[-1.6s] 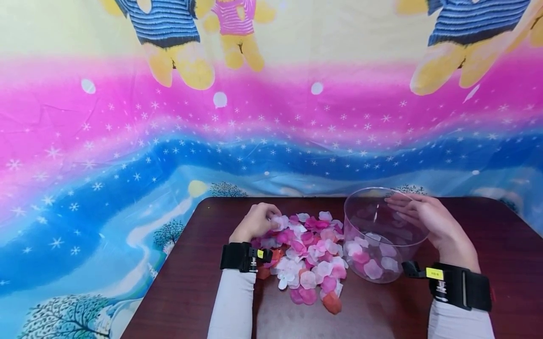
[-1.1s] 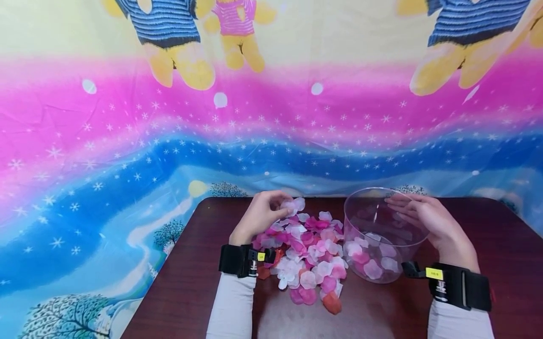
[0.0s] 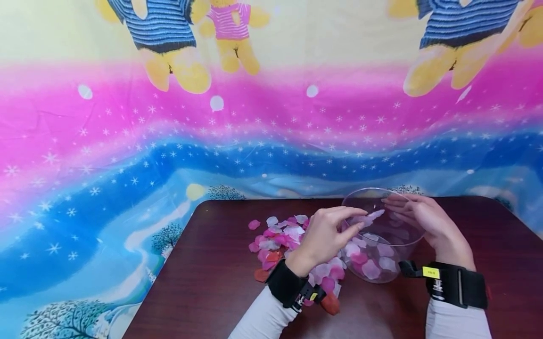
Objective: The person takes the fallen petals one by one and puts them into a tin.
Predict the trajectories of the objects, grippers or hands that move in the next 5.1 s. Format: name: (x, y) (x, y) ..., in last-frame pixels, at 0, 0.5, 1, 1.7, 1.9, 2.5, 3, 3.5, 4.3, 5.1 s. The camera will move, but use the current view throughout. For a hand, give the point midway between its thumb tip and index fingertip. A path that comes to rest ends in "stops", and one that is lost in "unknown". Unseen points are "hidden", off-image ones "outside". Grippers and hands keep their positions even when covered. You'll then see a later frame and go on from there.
white petal: hidden hidden hidden hidden hidden (296, 232) (297, 230) (293, 221) (327, 199) hidden
left hand: (367, 220) (346, 211) (298, 195) (285, 218) (288, 229) (293, 231) (292, 233) (289, 221) (321, 203) (325, 205)

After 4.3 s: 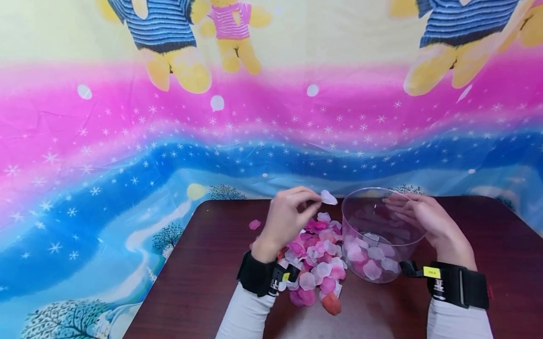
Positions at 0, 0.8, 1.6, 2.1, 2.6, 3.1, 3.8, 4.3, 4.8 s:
magenta petal: hidden hidden hidden hidden hidden (288, 220) (336, 210) (356, 220) (375, 252)
left hand: (322, 203) (326, 204) (283, 237) (276, 240) (277, 232) (283, 222) (330, 215) (350, 222) (331, 216)

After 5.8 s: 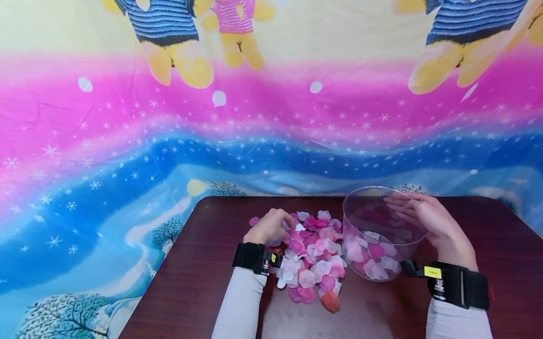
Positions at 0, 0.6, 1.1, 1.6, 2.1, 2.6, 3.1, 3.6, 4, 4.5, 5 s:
bright pink petal: hidden (293, 224) (303, 208) (324, 206) (361, 205) (372, 221) hidden hidden hidden hidden hidden
left hand: (292, 233) (295, 227) (301, 210) (319, 209) (355, 211) (366, 223) (329, 199) (297, 190) (294, 190) (282, 211) (269, 235)

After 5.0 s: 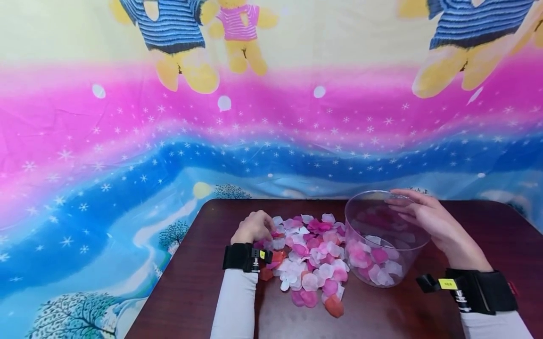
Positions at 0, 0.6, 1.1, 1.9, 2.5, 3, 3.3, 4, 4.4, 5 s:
red petal with a pale petal clinging to it: hidden hidden hidden (283, 219) (294, 209) (312, 192) (331, 190) (369, 211) hidden hidden
left hand: (274, 237) (273, 235) (275, 239) (281, 222) (291, 211) (310, 195) (327, 195) (361, 209) (333, 203) (293, 228)

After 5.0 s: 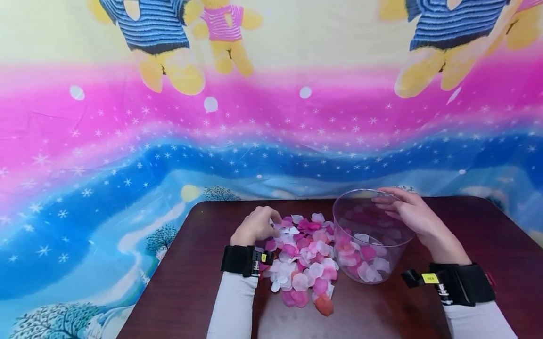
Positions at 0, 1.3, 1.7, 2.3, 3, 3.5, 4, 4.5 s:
small white petal: hidden hidden (279, 226) (332, 213) hidden hidden hidden hidden
left hand: (282, 229) (279, 234) (281, 225) (331, 212) (349, 218) (297, 197) (270, 218) (271, 243)

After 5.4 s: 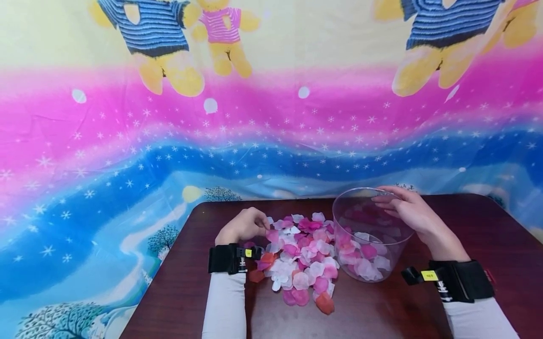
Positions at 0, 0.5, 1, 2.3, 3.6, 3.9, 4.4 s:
deep pink petal: (271, 234) (283, 214) (321, 206) hidden hidden hidden hidden
translucent white petal: hidden hidden hidden hidden hidden (279, 225) (293, 211)
left hand: (268, 233) (278, 213) (317, 207) (305, 205) (274, 237) (277, 226) (288, 210)

